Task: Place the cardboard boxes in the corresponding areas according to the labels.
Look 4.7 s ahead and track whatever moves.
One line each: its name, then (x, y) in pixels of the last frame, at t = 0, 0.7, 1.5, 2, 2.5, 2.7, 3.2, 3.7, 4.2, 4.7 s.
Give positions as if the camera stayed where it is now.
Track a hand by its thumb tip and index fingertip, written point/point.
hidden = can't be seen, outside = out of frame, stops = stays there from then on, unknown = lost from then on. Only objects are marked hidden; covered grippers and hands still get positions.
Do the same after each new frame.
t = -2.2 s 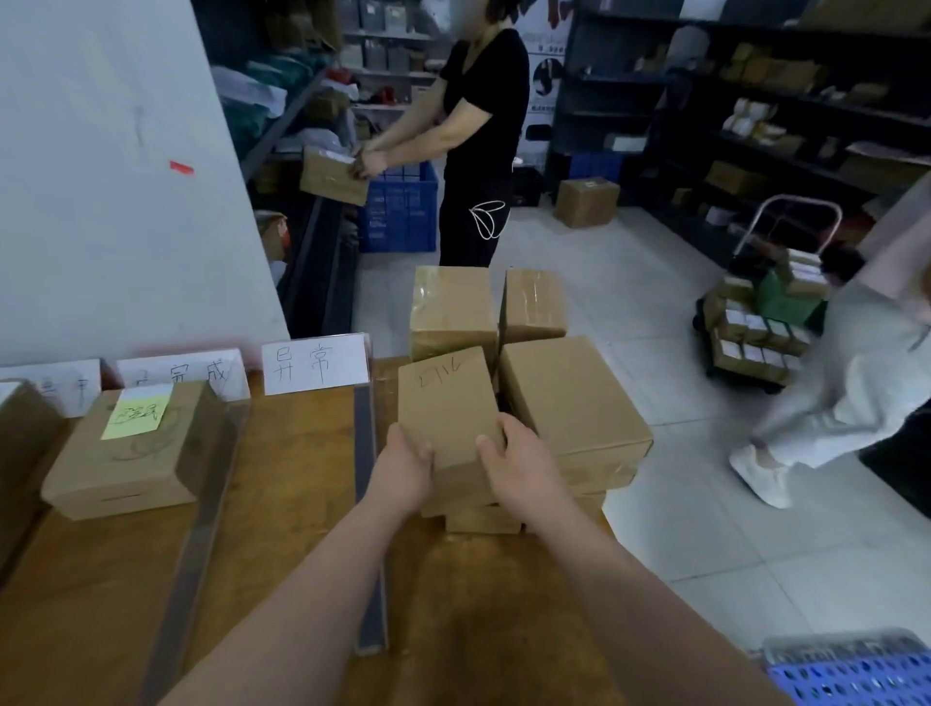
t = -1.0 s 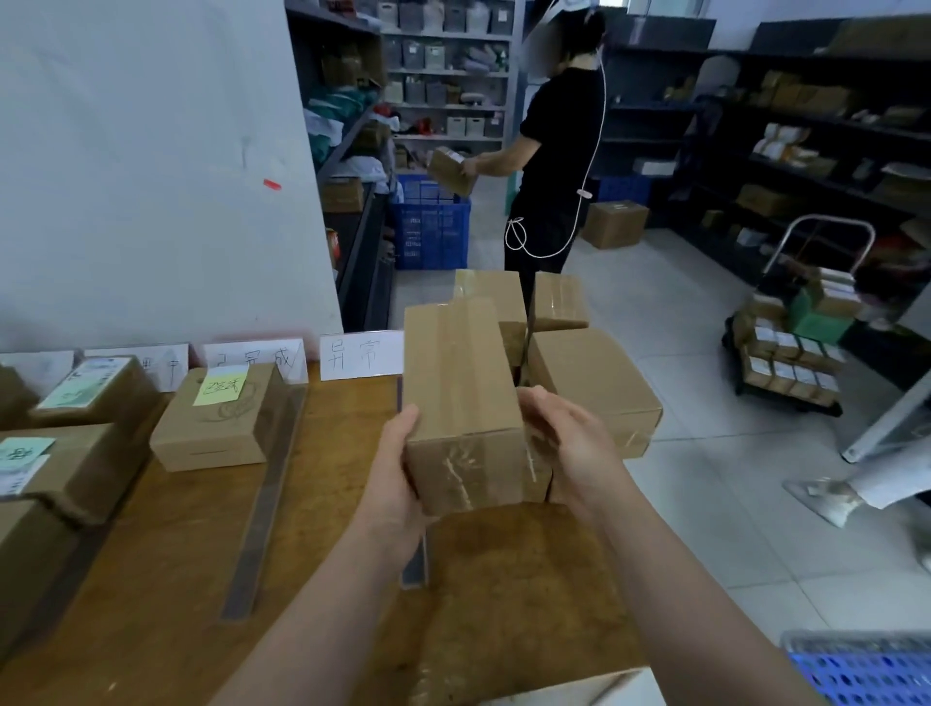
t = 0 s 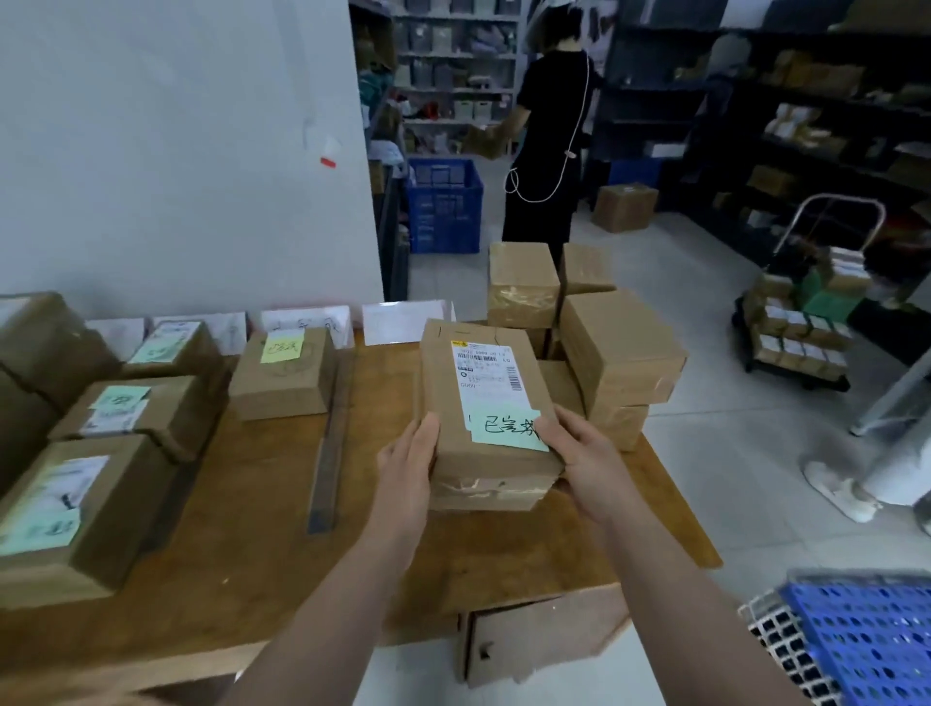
medium cardboard box with green 已完成 note: (487, 412) (261, 442) (275, 461) (269, 453) (266, 441) stops
large cardboard box with green 已完成 note: (621, 346) (621, 346) (621, 346) (621, 346) (621, 346) (621, 346) (621, 346) (608, 353) (585, 335) (554, 314)
left hand: (431, 406)/(434, 412) (148, 437)/(180, 439) (191, 463)/(196, 453) (191, 444)/(180, 427) (294, 368)/(297, 344) (389, 363)/(390, 335) (599, 354)/(578, 330) (614, 331)/(584, 312) (640, 312)/(558, 308) (553, 302)/(572, 302)
right hand: (534, 416)/(538, 400) (252, 433)/(283, 412) (260, 461)/(279, 440) (264, 432)/(288, 414) (357, 385)/(384, 356) (462, 384)/(489, 357) (685, 370)/(698, 358) (687, 345)/(668, 368) (652, 331)/(650, 327) (638, 301)/(615, 314)

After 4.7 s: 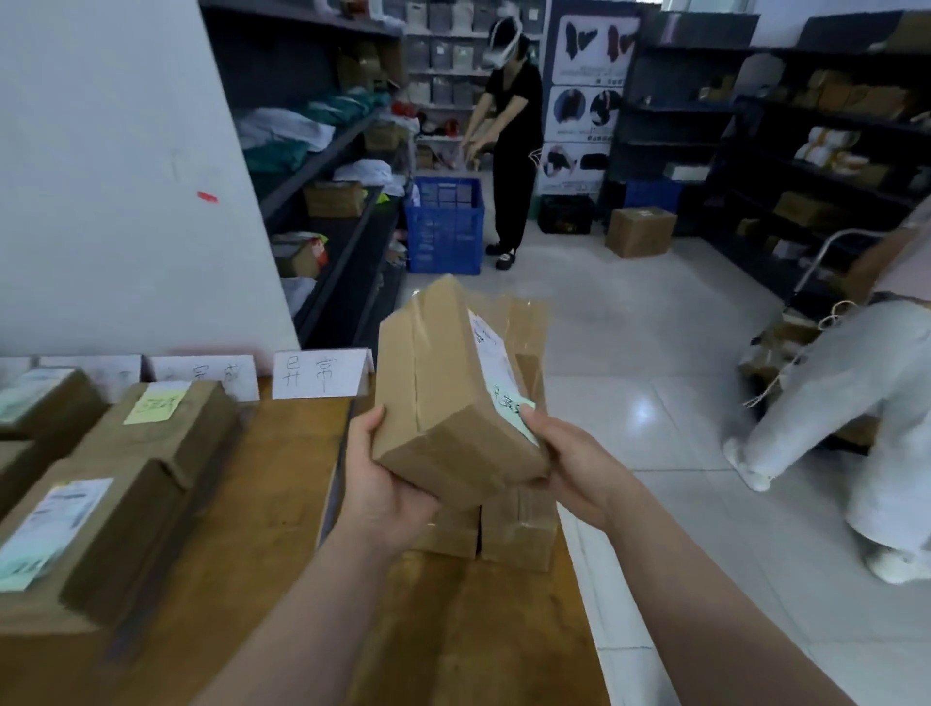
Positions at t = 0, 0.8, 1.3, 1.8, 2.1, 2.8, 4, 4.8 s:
large cardboard box with green 已完成 note: (455, 393) (371, 427) (191, 459) (7, 581) outside outside outside outside
left hand: (390, 409)/(433, 402) (284, 453)/(290, 443) outside/(29, 498) outside outside outside outside (415, 522)/(414, 477)
right hand: (518, 409)/(496, 418) (407, 436)/(403, 426) (150, 487)/(177, 467) outside outside outside outside/(35, 638) (519, 545)/(540, 525)

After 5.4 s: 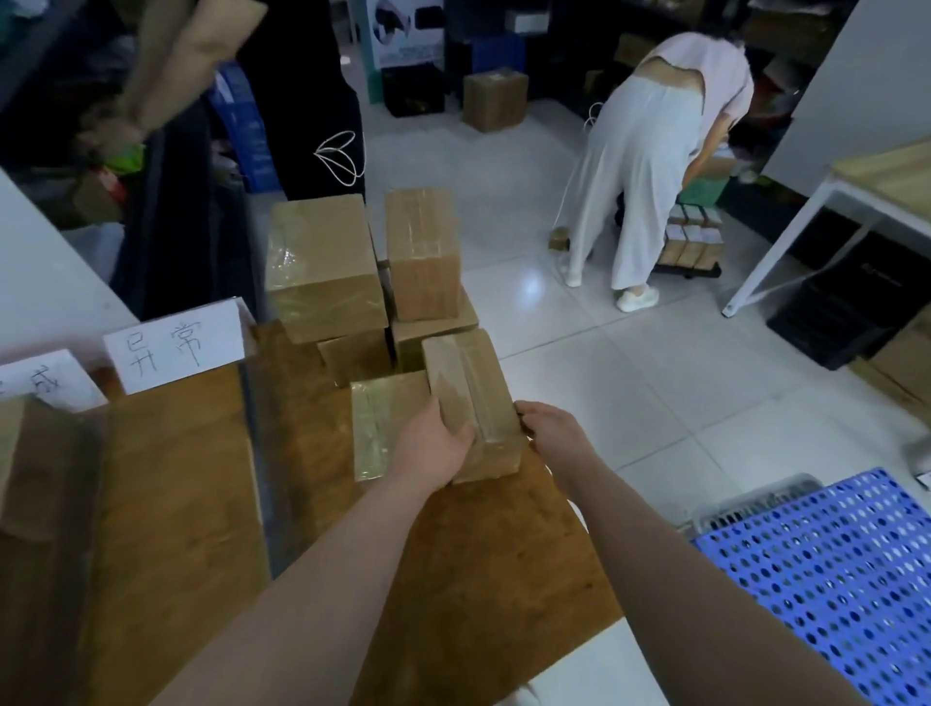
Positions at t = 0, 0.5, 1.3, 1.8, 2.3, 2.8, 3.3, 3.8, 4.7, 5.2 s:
narrow cardboard box with green 异常 note: (473, 402) (486, 412) (504, 379) (475, 372) (254, 396) (127, 411) (149, 411) stops
left hand: (476, 419)/(450, 397) (534, 446)/(451, 391) (483, 406)/(466, 381) (499, 379)/(449, 364) (204, 412)/(225, 411) (44, 418)/(81, 416) (104, 421)/(116, 415) (115, 415)/(119, 409) (297, 395)/(277, 359) (422, 447)/(359, 418)
right hand: (527, 424)/(499, 422) (552, 439)/(526, 435) (570, 389)/(567, 361) (529, 364)/(513, 333) (292, 389)/(291, 372) (137, 407)/(147, 393) (155, 414)/(170, 399) (163, 411)/(181, 393) (376, 390)/(393, 373) (451, 440)/(427, 423)

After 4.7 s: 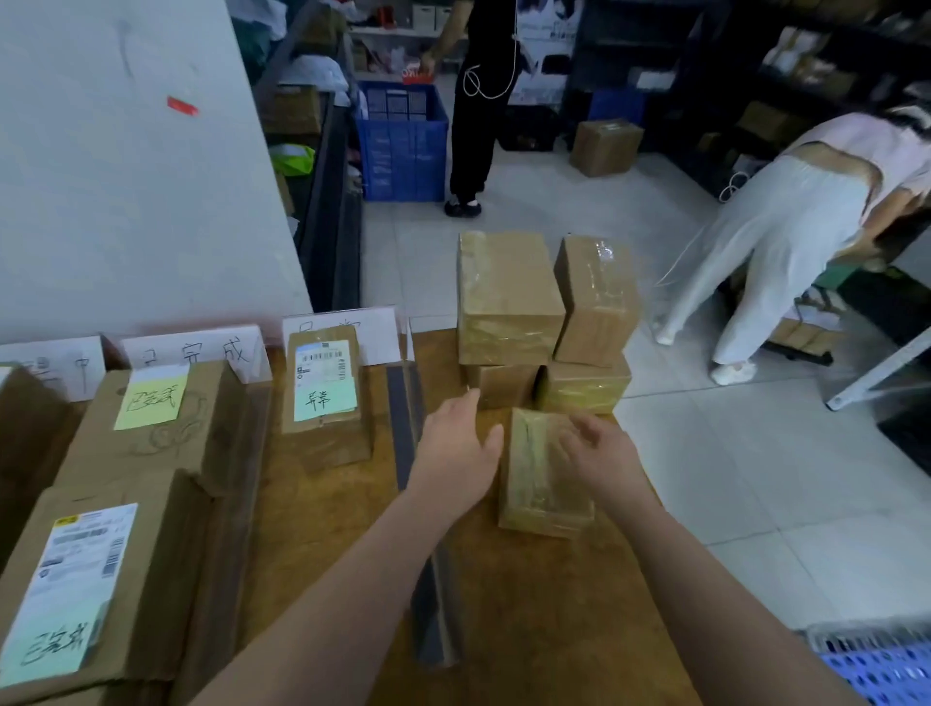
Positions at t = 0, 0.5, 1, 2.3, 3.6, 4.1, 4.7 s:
small yellow-taped box with green 异常 note: (547, 472) (546, 466) (567, 470) (557, 433) (338, 522) (337, 517) (330, 502)
left hand: (498, 420)/(475, 380) (583, 493)/(516, 447) (573, 474)/(534, 477) (547, 446)/(497, 427) (296, 544)/(291, 515) (295, 542)/(287, 514) (383, 434)/(372, 396)
right hand: (560, 429)/(568, 413) (607, 491)/(578, 467) (609, 472)/(589, 453) (608, 431)/(599, 402) (357, 537)/(380, 493) (358, 529)/(378, 493) (450, 451)/(463, 405)

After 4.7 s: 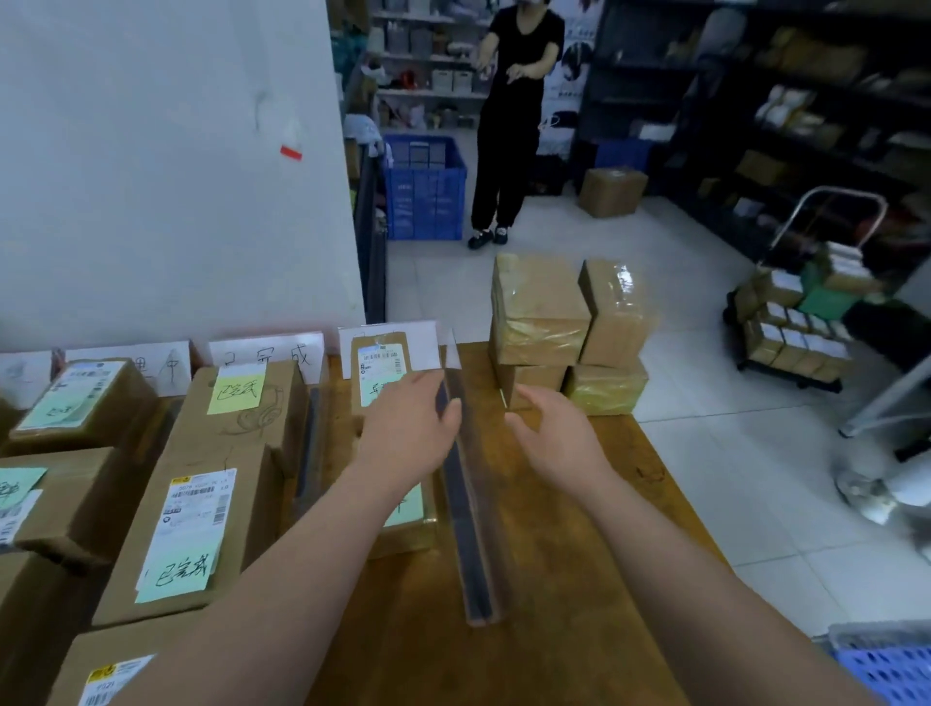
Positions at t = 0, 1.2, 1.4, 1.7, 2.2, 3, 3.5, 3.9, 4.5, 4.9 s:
narrow cardboard box marked 2616 with 已完成 note: (617, 311) (620, 298) (632, 289) (658, 285) (650, 369) (549, 412) (370, 477) (259, 419) (225, 355) (236, 372)
left hand: (457, 393)/(445, 367) (670, 314)/(616, 284) (679, 300)/(630, 264) (677, 277)/(639, 253) (627, 372)/(606, 353) (572, 417)/(512, 410) (316, 490)/(344, 480) (179, 424)/(212, 410) (172, 359)/(178, 345) (185, 370)/(184, 358)
right hand: (508, 410)/(515, 377) (695, 306)/(689, 296) (695, 313)/(690, 304) (719, 293)/(691, 301) (717, 360)/(700, 348) (614, 409)/(599, 385) (411, 473)/(407, 447) (277, 414)/(275, 398) (230, 357)/(232, 341) (235, 367)/(241, 355)

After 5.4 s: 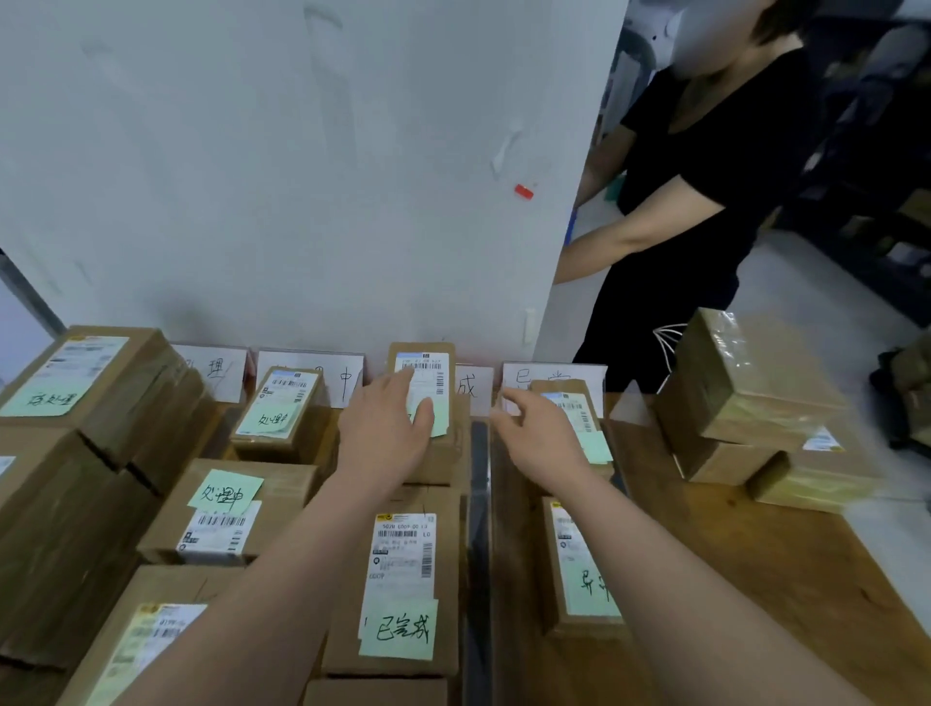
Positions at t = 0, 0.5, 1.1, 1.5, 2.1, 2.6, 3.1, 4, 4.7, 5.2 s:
wide yellow-taped box with green 已完成 note: (754, 378) (754, 378) (759, 374) (740, 374) (781, 455) (842, 570) outside (917, 681) (552, 686) (404, 584)
left hand: (427, 395)/(413, 371) (730, 432)/(695, 389) (876, 404)/(777, 365) (850, 396)/(759, 354) (813, 473)/(814, 469) (828, 601)/(801, 557) outside/(866, 705) outside outside (372, 675)/(339, 617)
right hand: (494, 405)/(501, 380) (792, 443)/(781, 414) (917, 432)/(896, 409) (915, 432)/(893, 410) (921, 490)/(875, 478) outside outside outside outside (452, 647)/(477, 593)

